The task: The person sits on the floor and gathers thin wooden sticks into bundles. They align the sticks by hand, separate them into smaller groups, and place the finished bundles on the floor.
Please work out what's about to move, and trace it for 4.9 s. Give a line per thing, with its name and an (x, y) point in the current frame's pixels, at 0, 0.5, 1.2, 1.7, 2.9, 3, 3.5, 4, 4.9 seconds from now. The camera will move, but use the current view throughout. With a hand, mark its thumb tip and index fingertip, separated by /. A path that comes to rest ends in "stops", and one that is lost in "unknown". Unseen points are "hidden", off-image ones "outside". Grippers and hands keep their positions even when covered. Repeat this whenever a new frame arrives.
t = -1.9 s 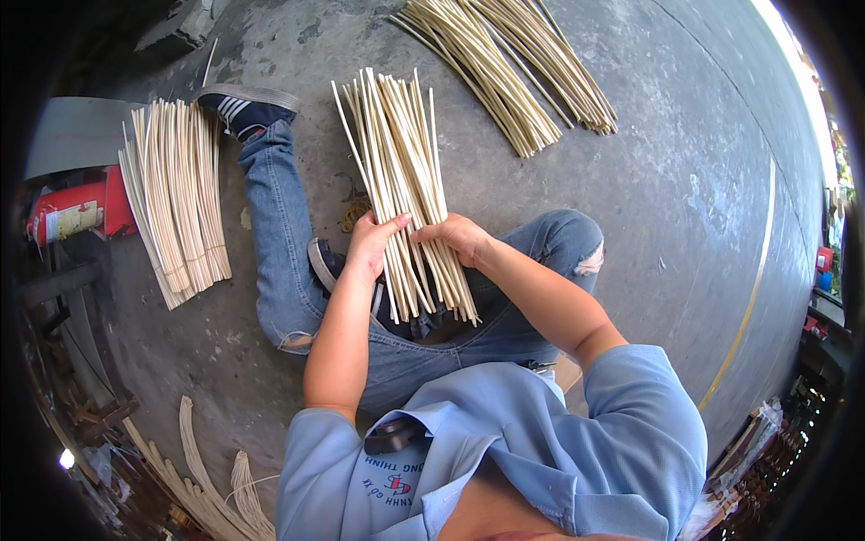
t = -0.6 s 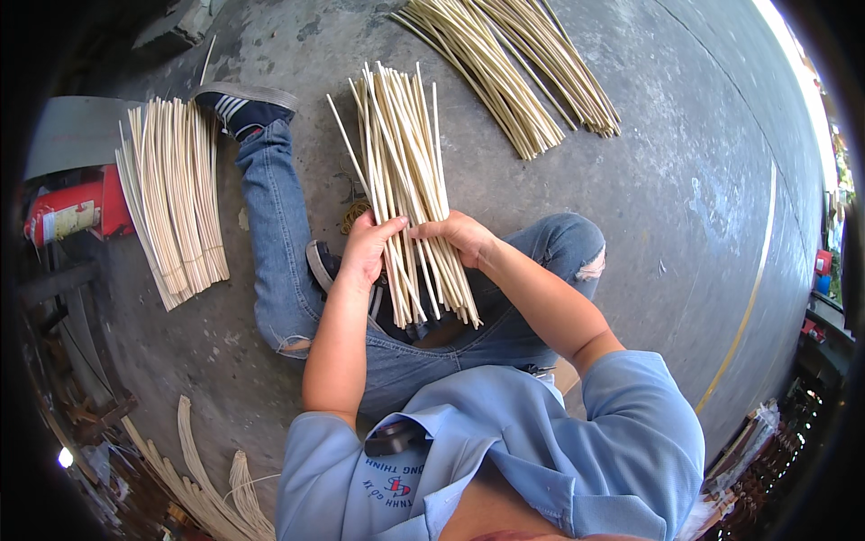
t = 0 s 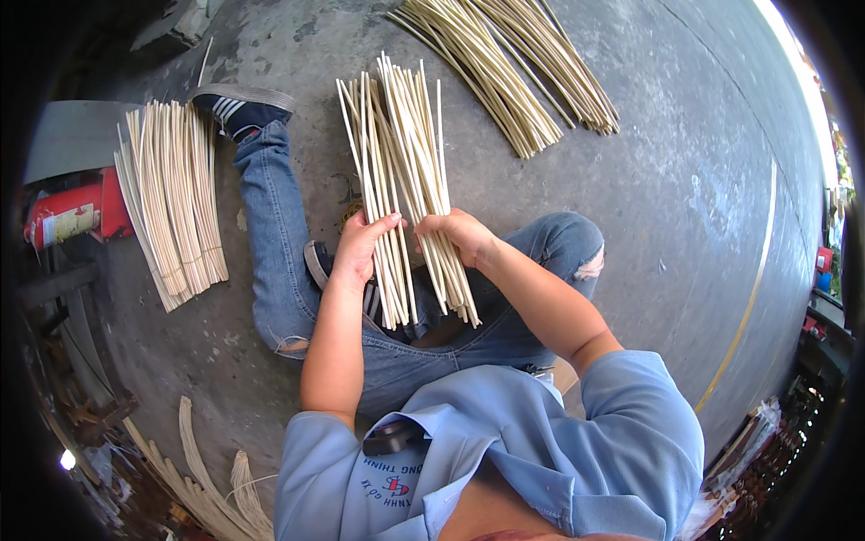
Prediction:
large bundle of thin wooden sticks: (404, 192) (403, 191) (405, 192) (400, 195) (404, 194) (403, 195) (404, 196) (405, 195) (417, 123)
left hand: (395, 215)/(395, 209) (390, 211)/(391, 204) (386, 210)/(394, 206) (390, 214)/(397, 211) (385, 215)/(394, 213) (382, 216)/(391, 213) (398, 213)/(403, 212) (380, 201)/(402, 206) (409, 150)/(375, 152)
right hand: (418, 229)/(411, 223) (413, 228)/(401, 224) (415, 222)/(405, 222) (412, 224)/(402, 224) (414, 223)/(398, 223) (413, 219)/(399, 222) (410, 218)/(397, 225) (408, 224)/(398, 228) (424, 150)/(438, 139)

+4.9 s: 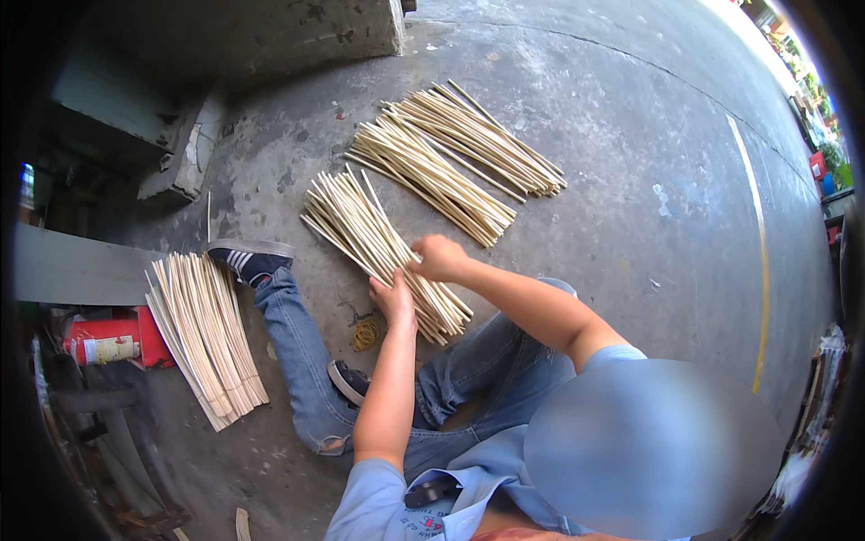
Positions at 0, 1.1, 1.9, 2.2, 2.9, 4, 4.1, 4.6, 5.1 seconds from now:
small handful of thin wooden sticks: hidden (446, 146) (376, 249) (416, 266) (392, 273) (403, 259) (403, 258) (395, 261) (391, 267)
few greyish wooden sticks: hidden hidden hidden hidden (450, 261) (470, 231) (475, 231) (482, 243) (485, 248)
left hand: (396, 267)/(371, 274) (379, 297)/(374, 290) (409, 287)/(414, 279) (431, 315)/(435, 307) (414, 312)/(417, 309) (425, 322)/(431, 319) (428, 331)/(431, 325) (437, 345)/(438, 339) (432, 344)/(437, 339)
right hand: (407, 265)/(418, 251) (484, 196)/(494, 181) (433, 341)/(441, 325) (428, 277)/(422, 280) (437, 261)/(431, 274) (434, 282)/(447, 286) (436, 288)/(448, 288) (435, 295)/(431, 285) (438, 288)/(433, 288)

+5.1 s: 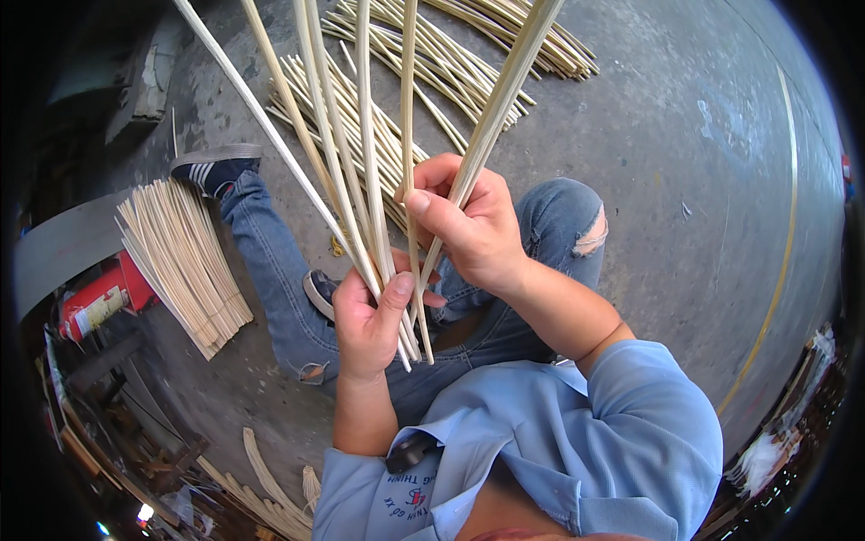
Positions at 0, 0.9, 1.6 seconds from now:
small handful of thin wooden sticks: (343, 169) (343, 178) (221, 182)
few greyish wooden sticks: (482, 138) (466, 145) (482, 145)
left hand: (404, 273)/(414, 262) (409, 281)/(408, 278) (276, 228)/(275, 234)
right hand: (410, 196)/(405, 194) (397, 211)/(392, 202) (446, 154)/(450, 163)

